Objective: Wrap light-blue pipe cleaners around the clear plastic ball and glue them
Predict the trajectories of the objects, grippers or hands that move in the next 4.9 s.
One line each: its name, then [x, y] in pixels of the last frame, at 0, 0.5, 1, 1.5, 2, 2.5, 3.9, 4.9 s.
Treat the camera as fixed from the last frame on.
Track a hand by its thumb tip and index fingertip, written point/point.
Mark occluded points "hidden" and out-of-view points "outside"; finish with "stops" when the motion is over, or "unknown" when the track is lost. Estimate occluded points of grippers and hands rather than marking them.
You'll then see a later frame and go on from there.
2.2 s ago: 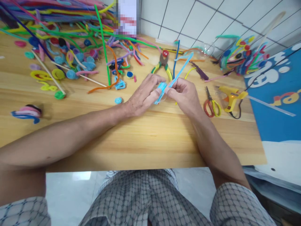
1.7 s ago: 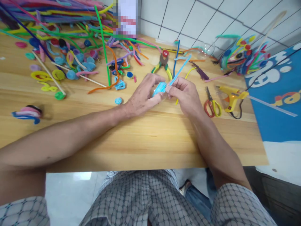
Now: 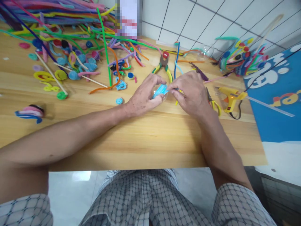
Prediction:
left hand: [164, 96]/[166, 86] [166, 98]/[166, 86] [166, 98]/[167, 86] [164, 98]/[166, 86] [166, 97]/[166, 86] [164, 96]/[165, 85] [162, 95]/[165, 85] [161, 85]/[161, 80]
right hand: [167, 91]/[165, 90] [169, 90]/[165, 93] [170, 88]/[169, 88] [168, 90]/[168, 92] [168, 90]/[166, 89] [171, 79]/[177, 89] [163, 81]/[168, 88] [156, 92]/[163, 82]

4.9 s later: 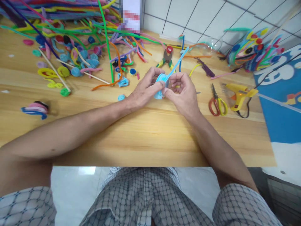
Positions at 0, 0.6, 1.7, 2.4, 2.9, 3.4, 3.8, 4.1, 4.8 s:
left hand: [164, 82]/[164, 76] [165, 81]/[163, 76] [162, 80]/[164, 76] [165, 81]/[164, 77] [167, 82]/[164, 77] [165, 85]/[165, 75] [164, 88]/[166, 78] [165, 86]/[166, 79] [165, 93]/[166, 79]
right hand: [159, 89]/[166, 78] [159, 88]/[168, 72] [160, 92]/[162, 81] [160, 92]/[162, 81] [160, 92]/[162, 81] [182, 94]/[181, 93] [163, 96]/[167, 84] [163, 96]/[165, 83] [165, 97]/[168, 83]

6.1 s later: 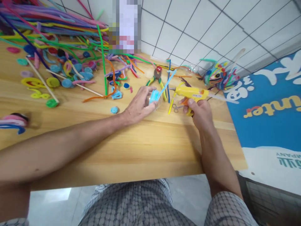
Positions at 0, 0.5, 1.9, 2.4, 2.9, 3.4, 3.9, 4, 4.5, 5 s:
yellow hot glue gun: [192, 95] [184, 102] stops
right hand: [186, 98]/[183, 103] [178, 105]/[176, 108] [176, 105]/[177, 113] stops

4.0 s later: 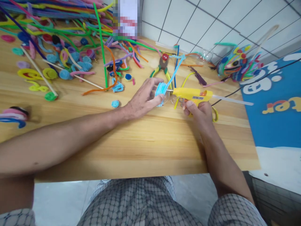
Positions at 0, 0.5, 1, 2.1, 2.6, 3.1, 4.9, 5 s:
yellow hot glue gun: [193, 96] [193, 97] [193, 97] [198, 97] [199, 98] [199, 99] hidden [231, 101]

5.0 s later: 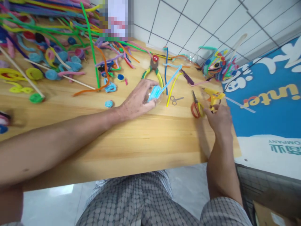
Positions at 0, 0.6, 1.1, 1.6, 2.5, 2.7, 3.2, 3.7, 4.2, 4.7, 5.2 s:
left hand: [154, 101]/[158, 86] [153, 101]/[160, 86] [152, 102]/[161, 86] [151, 102]/[161, 88] [157, 101]/[159, 89] [158, 102]/[159, 89] [157, 102]/[159, 88] [154, 110]/[161, 88] stops
right hand: [201, 107]/[213, 107] [160, 85]/[166, 86] [158, 88]/[164, 89] [157, 88]/[163, 90] [158, 88]/[162, 91] [158, 88]/[162, 90] [157, 89]/[162, 91] [156, 90]/[162, 91] [155, 92]/[161, 92] [155, 95]/[162, 93] [154, 96]/[162, 93]

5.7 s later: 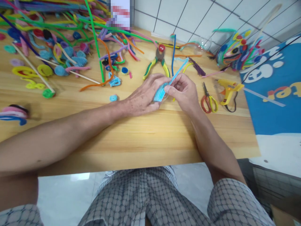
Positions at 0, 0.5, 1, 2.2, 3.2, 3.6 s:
left hand: [161, 106]/[171, 82] [162, 105]/[172, 82] [161, 105]/[172, 85] [163, 104]/[170, 81] [164, 107]/[173, 85] [163, 109]/[175, 90]
right hand: [162, 87]/[170, 85] [165, 88]/[170, 81] [167, 84]/[170, 79] [165, 94]/[168, 86] [167, 93]/[173, 82] [169, 93]/[167, 81]

